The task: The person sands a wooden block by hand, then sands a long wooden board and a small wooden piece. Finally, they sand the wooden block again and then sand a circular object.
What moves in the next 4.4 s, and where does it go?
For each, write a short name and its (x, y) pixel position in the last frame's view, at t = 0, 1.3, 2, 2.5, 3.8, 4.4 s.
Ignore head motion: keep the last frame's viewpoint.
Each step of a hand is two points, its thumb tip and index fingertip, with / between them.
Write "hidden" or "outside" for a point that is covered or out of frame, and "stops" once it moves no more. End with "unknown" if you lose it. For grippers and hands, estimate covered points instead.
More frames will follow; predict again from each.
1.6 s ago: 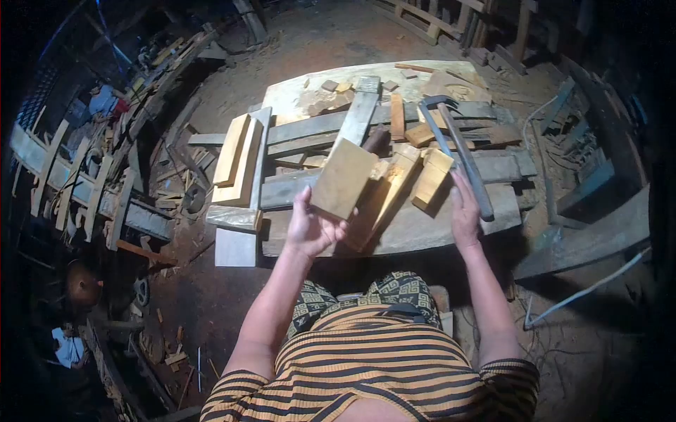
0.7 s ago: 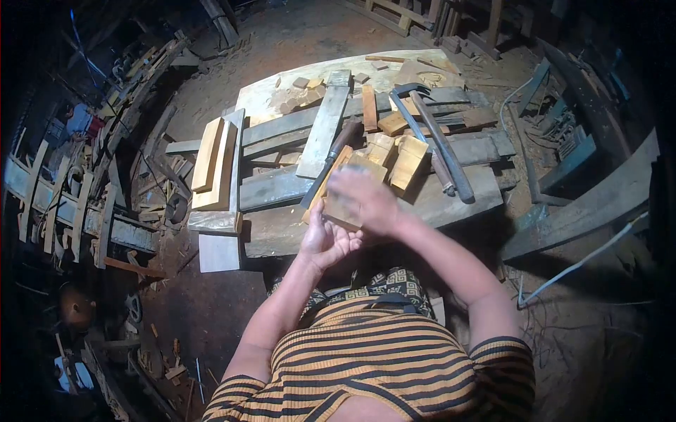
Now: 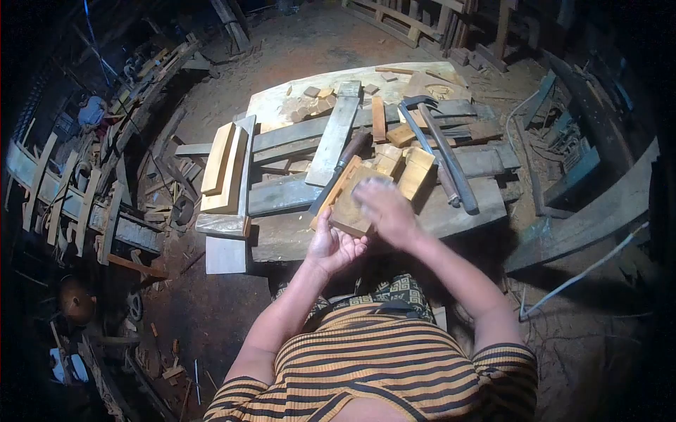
short flat brown wooden block: (357, 200) (369, 201) (381, 209) (359, 199) (356, 199) (223, 197)
round grey sanding disc: (372, 187) (397, 167) (408, 178) (374, 193) (373, 173) (442, 194)
left hand: (326, 205)/(361, 210) (370, 220)/(364, 197) (357, 219)/(359, 214) (324, 197)/(342, 191) (325, 195)/(345, 190) (213, 224)/(219, 213)
right hand: (363, 212)/(357, 193) (392, 185)/(388, 172) (410, 190)/(402, 175) (370, 211)/(365, 193) (370, 191)/(364, 175) (457, 184)/(448, 178)

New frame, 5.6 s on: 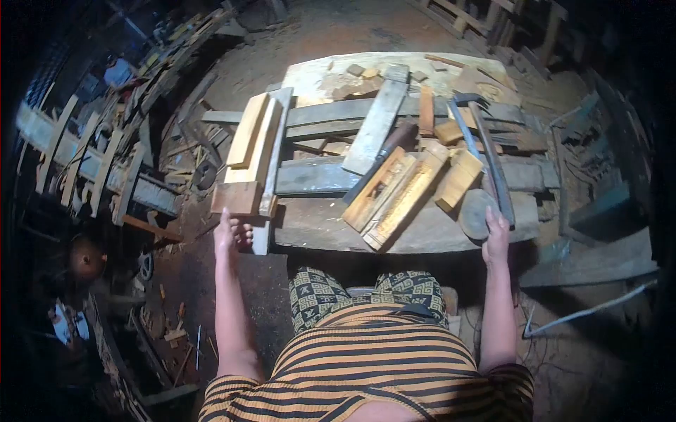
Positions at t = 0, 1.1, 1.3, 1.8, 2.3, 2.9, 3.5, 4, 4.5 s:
round grey sanding disc: (477, 214) (482, 214) (482, 216) (482, 217) (481, 214) (372, 197) (418, 148) (394, 165) (352, 212)
long pale grey wooden board: (376, 127) (376, 127) (376, 127) (378, 122) (366, 115) (368, 196) (364, 197) (368, 195) (376, 191)
left hand: (224, 208)/(237, 221) (449, 203)/(452, 171) (425, 198)/(419, 164) (367, 169)/(346, 162) (343, 125)/(335, 125) (301, 218)/(310, 215) (294, 219)/(322, 203) stops
right hand: (489, 209)/(484, 201) (494, 213)/(489, 203) (493, 213)/(488, 205) (490, 214)/(485, 205) (484, 214)/(484, 202) (375, 220)/(365, 196) (408, 151)/(406, 138) (388, 175)/(384, 162) (352, 238)/(339, 220)

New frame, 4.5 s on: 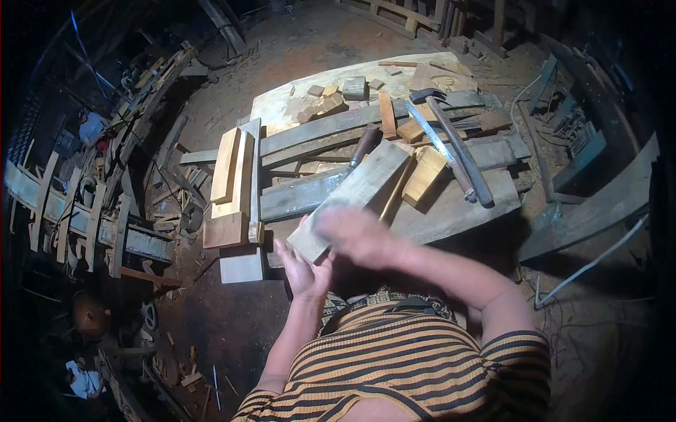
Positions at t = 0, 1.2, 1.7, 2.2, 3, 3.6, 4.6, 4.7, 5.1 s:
round grey sanding disc: (331, 220) (407, 170) (407, 158) (429, 182) (451, 210) (452, 210) (454, 198) stops
long pale grey wooden board: (352, 198) (363, 219) (365, 217) (357, 197) (217, 173) stops
long thick yellow wooden block: (393, 195) (393, 195) (393, 195) (393, 195) (393, 195) (393, 195) (393, 187) (392, 185) (350, 174)
left hand: (276, 238)/(306, 217) (325, 267)/(330, 250) (335, 263)/(313, 241) (317, 256)/(318, 236) (202, 205)/(206, 204) (213, 216)/(219, 219) (384, 237)/(365, 199) (380, 232)/(365, 202) (343, 211)/(343, 197)
right hand: (336, 244)/(321, 230) (401, 184)/(398, 170) (398, 168)/(392, 161) (448, 171)/(430, 168) (466, 197)/(454, 191) (465, 198)/(454, 192) (473, 184)/(457, 171) stops

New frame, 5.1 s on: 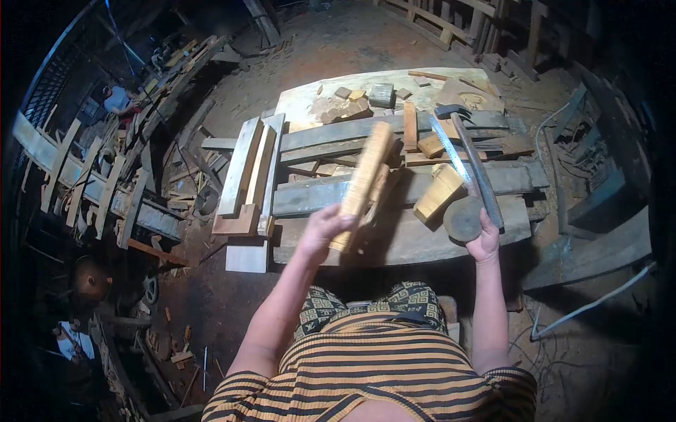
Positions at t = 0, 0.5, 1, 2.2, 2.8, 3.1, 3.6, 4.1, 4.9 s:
round grey sanding disc: (466, 219) (464, 216) (290, 216) (322, 159) (310, 185) (321, 158) (325, 154) (309, 190) (329, 158)
long thick yellow wooden block: (362, 185) (322, 192) (325, 186) (320, 201) (321, 195) (321, 201) (321, 200) (321, 196) (317, 196)
left hand: (352, 219)/(354, 205) (294, 208)/(314, 203) (293, 213)/(308, 207) (286, 214)/(310, 207) (271, 217)/(308, 205) (270, 217)/(307, 206) (269, 218)/(308, 206) (270, 218)/(307, 206) (273, 220)/(301, 210)
right hand: (487, 211)/(473, 196) (484, 206)/(471, 195) (296, 240)/(278, 228) (316, 168)/(314, 158) (310, 203)/(303, 196) (315, 168)/(315, 161) (317, 168)/(314, 162) (312, 205)/(304, 198) (323, 166)/(322, 157)

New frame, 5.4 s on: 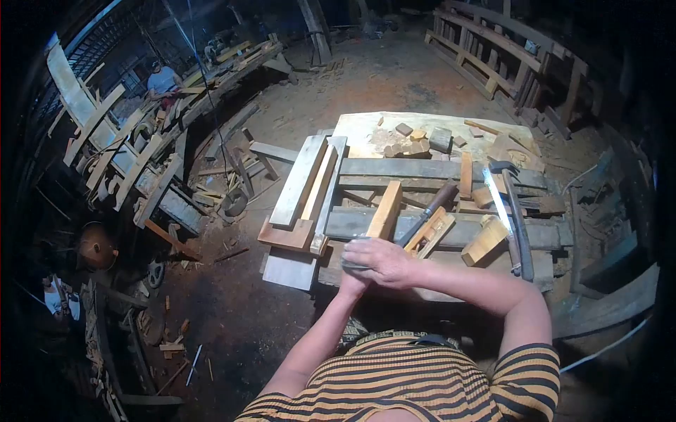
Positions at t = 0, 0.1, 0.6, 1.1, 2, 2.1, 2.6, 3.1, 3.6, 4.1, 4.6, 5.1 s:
round grey sanding disc: (357, 254) (365, 248) (375, 234) (398, 192) (363, 218) (376, 193) (379, 277) (470, 276) (481, 273) (490, 275) (490, 276) (497, 272)
long thick yellow wooden block: (380, 222) (381, 220) (380, 220) (381, 232) (357, 225) (357, 227) (366, 225) (347, 190) (345, 189) (351, 183) (345, 184) (347, 190)
left hand: (376, 260)/(371, 243) (377, 260)/(371, 245) (376, 263)/(368, 242) (380, 271)/(372, 252) (334, 257)/(347, 263) (334, 257)/(348, 265) (338, 252)/(353, 247) (342, 206)/(340, 202) (354, 220)/(331, 210) (369, 207)/(350, 186) (348, 210)/(338, 192) (388, 225)/(375, 204)
right hand: (358, 266)/(348, 254) (370, 261)/(359, 253) (375, 250)/(367, 237) (388, 200)/(388, 191) (361, 235)/(349, 221) (367, 205)/(363, 197) (389, 284)/(375, 269) (467, 280)/(462, 267) (489, 281)/(484, 272) (502, 272)/(497, 268) (501, 272)/(493, 268) (509, 268)/(507, 259)

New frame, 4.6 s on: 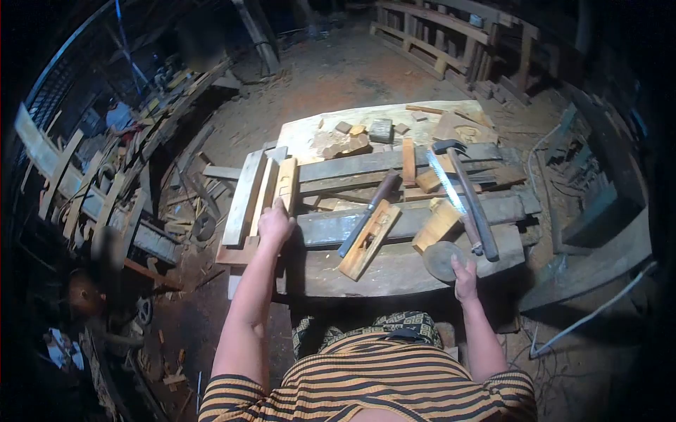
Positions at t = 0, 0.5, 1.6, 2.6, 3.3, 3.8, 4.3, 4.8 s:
round grey sanding disc: (445, 262) (454, 256) (455, 253) (455, 253) (454, 254) (454, 254) (369, 255) (381, 210)
orange wooden piece with a slot: (370, 241) (370, 241) (370, 241) (370, 241) (370, 241) (373, 240) (360, 242) (354, 241)
chisel with dark wooden handle: (370, 211) (370, 211) (370, 210) (338, 191) (338, 197) stops
left hand: (291, 220)/(280, 204) (328, 229)/(313, 210) (348, 245)/(337, 245) (312, 216)/(316, 218) (320, 233)/(305, 224) (362, 269)/(346, 252) (334, 260)/(341, 254) (323, 259)/(340, 256)
right hand: (455, 256)/(448, 253) (465, 250)/(463, 240) (463, 251)/(467, 239) (462, 252)/(462, 243) (462, 253)/(464, 244) (464, 251)/(462, 244) (369, 268)/(360, 254) (369, 213)/(369, 211)

